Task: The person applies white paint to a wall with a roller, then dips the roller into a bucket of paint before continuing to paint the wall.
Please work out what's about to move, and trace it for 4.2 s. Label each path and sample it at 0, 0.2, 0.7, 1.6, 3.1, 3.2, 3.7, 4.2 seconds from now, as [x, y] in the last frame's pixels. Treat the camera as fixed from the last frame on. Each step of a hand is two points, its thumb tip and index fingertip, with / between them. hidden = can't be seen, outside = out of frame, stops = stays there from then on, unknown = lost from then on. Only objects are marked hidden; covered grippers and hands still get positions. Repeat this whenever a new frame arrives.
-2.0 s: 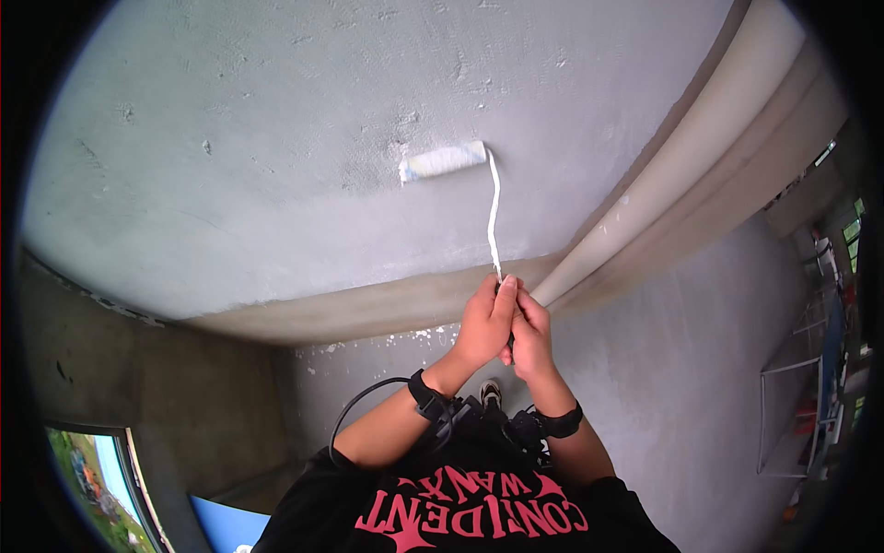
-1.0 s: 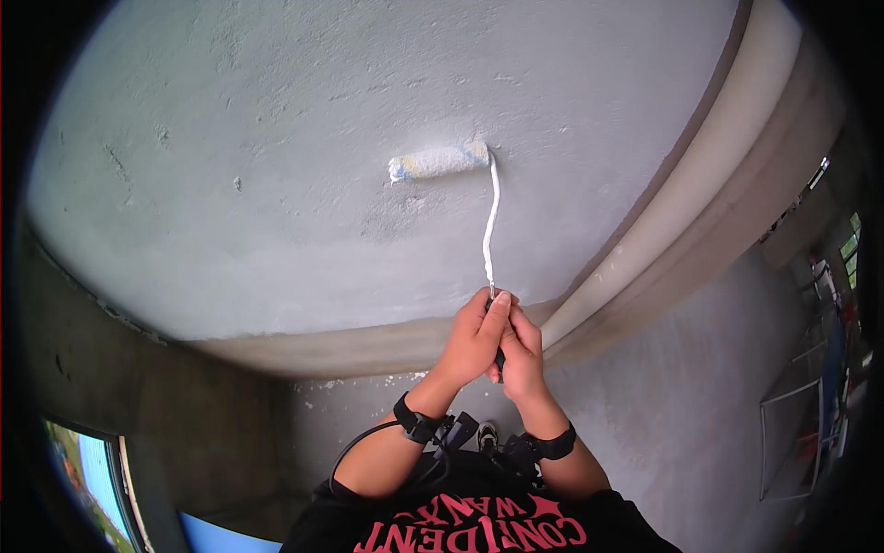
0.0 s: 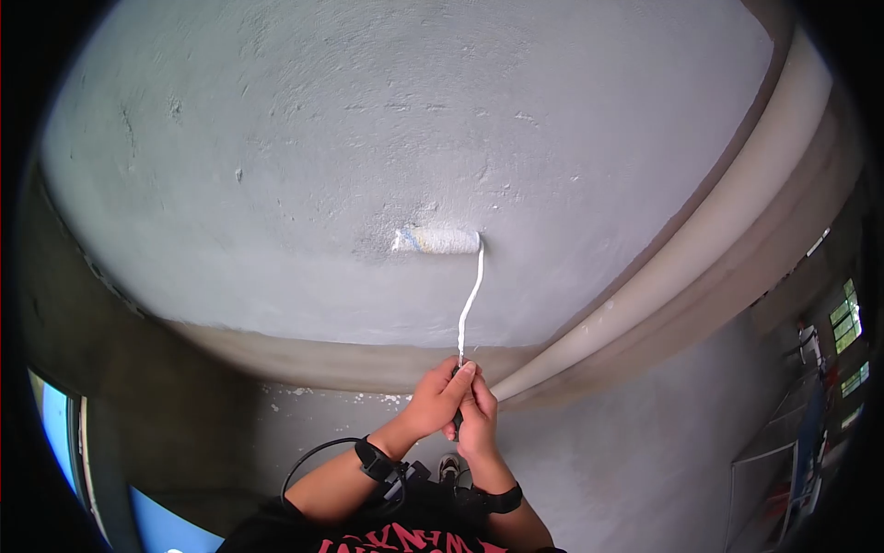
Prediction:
paint roller with dark handle: [474, 292] [473, 298] [462, 317] [472, 246] [263, 199] [282, 199] [493, 232] [381, 239]
left hand: [468, 365]/[477, 376] [466, 369]/[476, 380] [460, 380]/[469, 391] [464, 335]/[477, 345] [320, 237]/[364, 257] [347, 243]/[392, 262] [565, 276]/[604, 301] [452, 261]/[505, 290]
right hand: [467, 377]/[453, 365] [467, 382]/[454, 369] [460, 392]/[447, 384] [465, 350]/[445, 344] [341, 267]/[346, 260] [364, 274]/[369, 266] [587, 308]/[577, 283] [481, 285]/[479, 257]

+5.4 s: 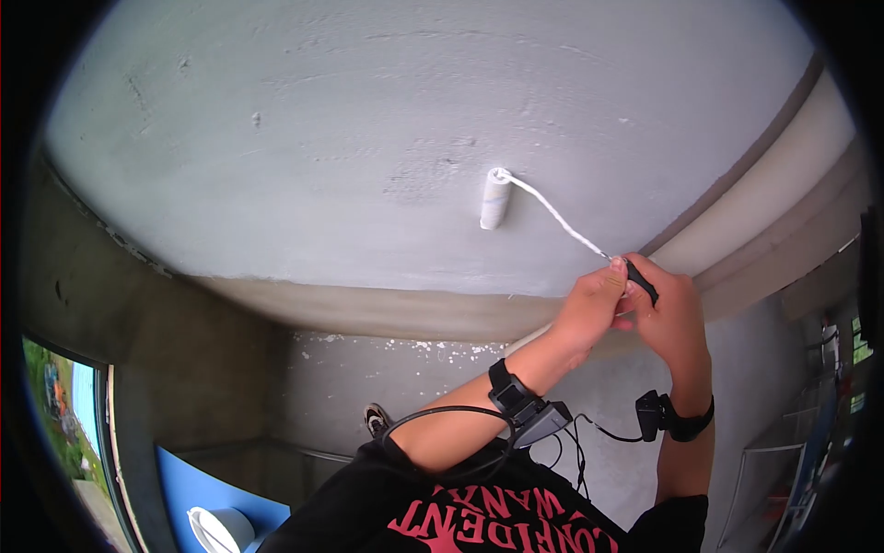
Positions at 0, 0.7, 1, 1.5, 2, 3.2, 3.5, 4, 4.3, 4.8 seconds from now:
paint roller with dark handle: [555, 213] [464, 215] [254, 220] [265, 223] [552, 246] [225, 243] [278, 249] [529, 272] [561, 272] [323, 267]
left hand: [616, 256]/[642, 287] [533, 247]/[563, 270] [292, 232]/[325, 243] [309, 238]/[338, 249] [602, 288]/[617, 311] [257, 252]/[274, 268] [316, 264]/[336, 279] [576, 307]/[586, 324] [610, 306]/[620, 323] [363, 287]/[380, 298]
right hand: [633, 287]/[627, 262] [554, 272]/[552, 249] [311, 251]/[314, 237] [322, 258]/[327, 244] [614, 312]/[612, 289] [268, 269]/[274, 257] [331, 280]/[331, 268] [579, 327]/[581, 308] [614, 323]/[615, 305] [372, 303]/[370, 283]

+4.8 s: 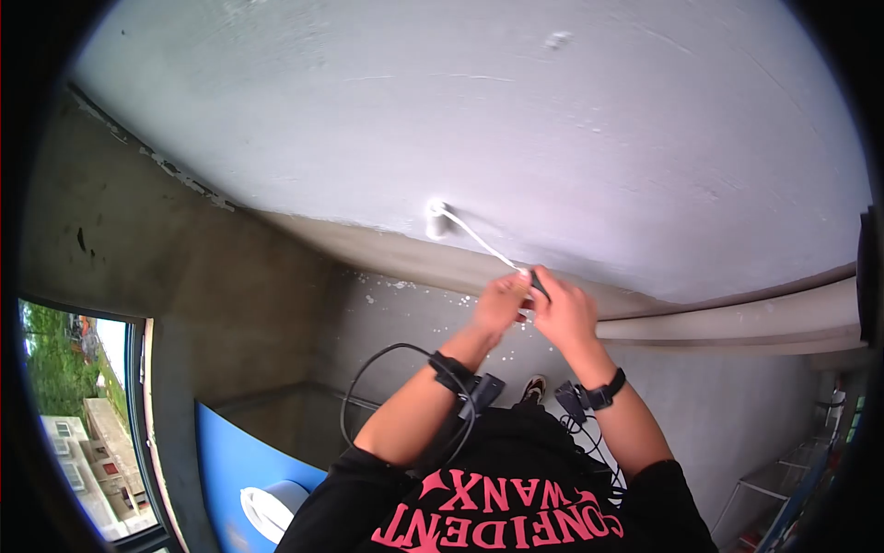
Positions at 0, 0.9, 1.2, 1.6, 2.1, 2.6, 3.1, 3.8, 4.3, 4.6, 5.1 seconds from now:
paint roller with dark handle: [478, 238] [575, 271] [665, 302] [651, 296] [417, 237] [387, 226] [592, 275] [671, 304] [542, 272] [472, 271] [394, 288]
left hand: [527, 272]/[539, 284] [614, 306]/[619, 318] [689, 337]/[689, 353] [682, 331]/[685, 346] [459, 259]/[470, 273] [422, 243]/[438, 255] [629, 300]/[635, 311] [629, 345]/[628, 356] [392, 430]/[403, 425] [323, 529]/[330, 525] [245, 525]/[253, 525]
right hand: [537, 292]/[537, 270] [619, 322]/[624, 306] [689, 352]/[694, 338] [683, 344]/[688, 330] [465, 274]/[471, 262] [433, 258]/[445, 256] [635, 316]/[642, 311] [691, 348]/[697, 350] [579, 306]/[591, 307] [506, 302]/[522, 309] [438, 343]/[454, 345]

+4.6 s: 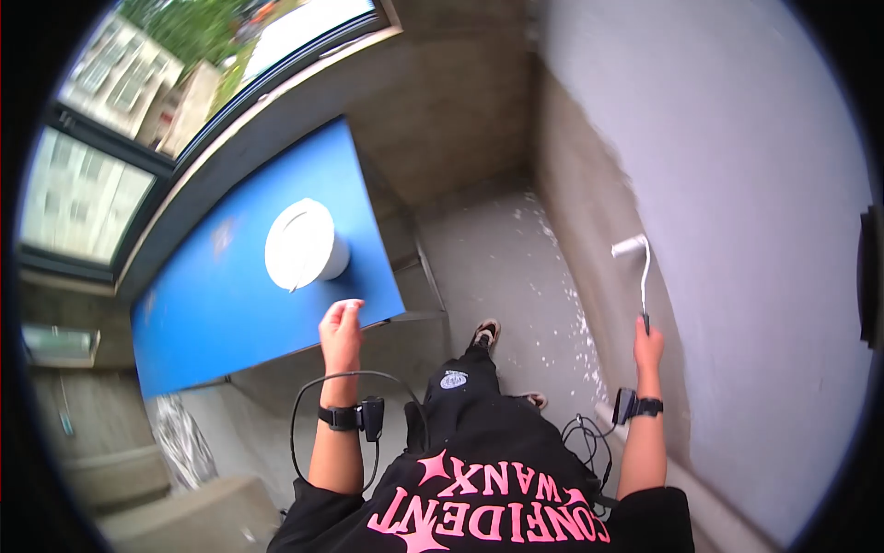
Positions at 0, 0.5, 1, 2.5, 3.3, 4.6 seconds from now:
paint roller with dark handle: [644, 278] [623, 225] [648, 230] [566, 135] [575, 114] [615, 83]
white paint bucket: [305, 245] [309, 250] [337, 231] [540, 140] [520, 122] [544, 109]
left hand: [353, 301]/[361, 304] [284, 223]/[291, 232] [293, 165]/[288, 190] [564, 102]/[561, 117] [525, 71]/[530, 89] [540, 50]/[542, 59]
right hand: [638, 320]/[639, 336] [609, 286]/[614, 300] [625, 300]/[629, 310] [579, 164]/[587, 156] [601, 167]/[610, 163] [643, 176]/[658, 162]

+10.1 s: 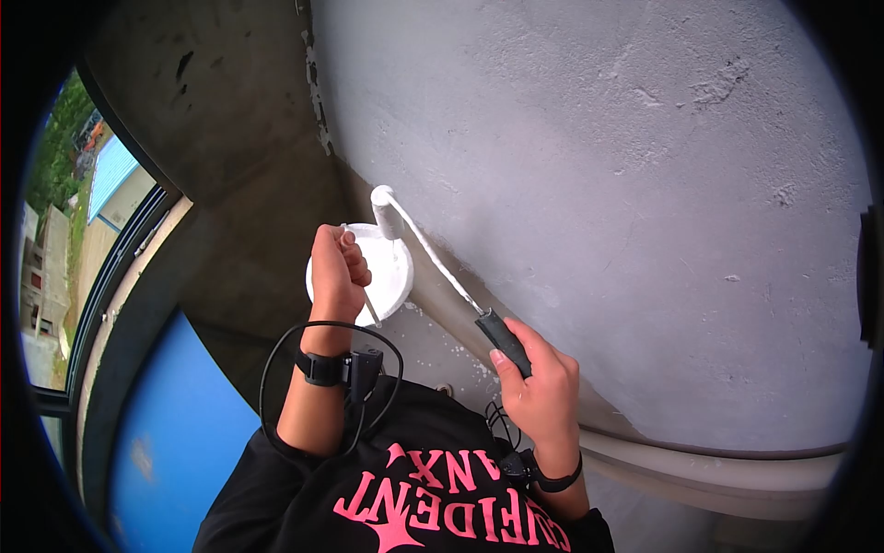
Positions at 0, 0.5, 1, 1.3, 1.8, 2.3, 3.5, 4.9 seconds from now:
paint roller with dark handle: [430, 250] [428, 254] [432, 254] [436, 257] [436, 260] [433, 260] [423, 246] [422, 210]
white paint bucket: hidden [359, 274] [360, 274] [361, 274] [360, 275] [360, 276] [314, 265] [331, 263]
right hand: [500, 352]/[511, 324] [493, 346]/[502, 321] [492, 346]/[499, 322] [493, 348]/[501, 323] [494, 346]/[501, 320] [490, 344]/[496, 319] [479, 332]/[487, 305] [492, 278]/[495, 252]

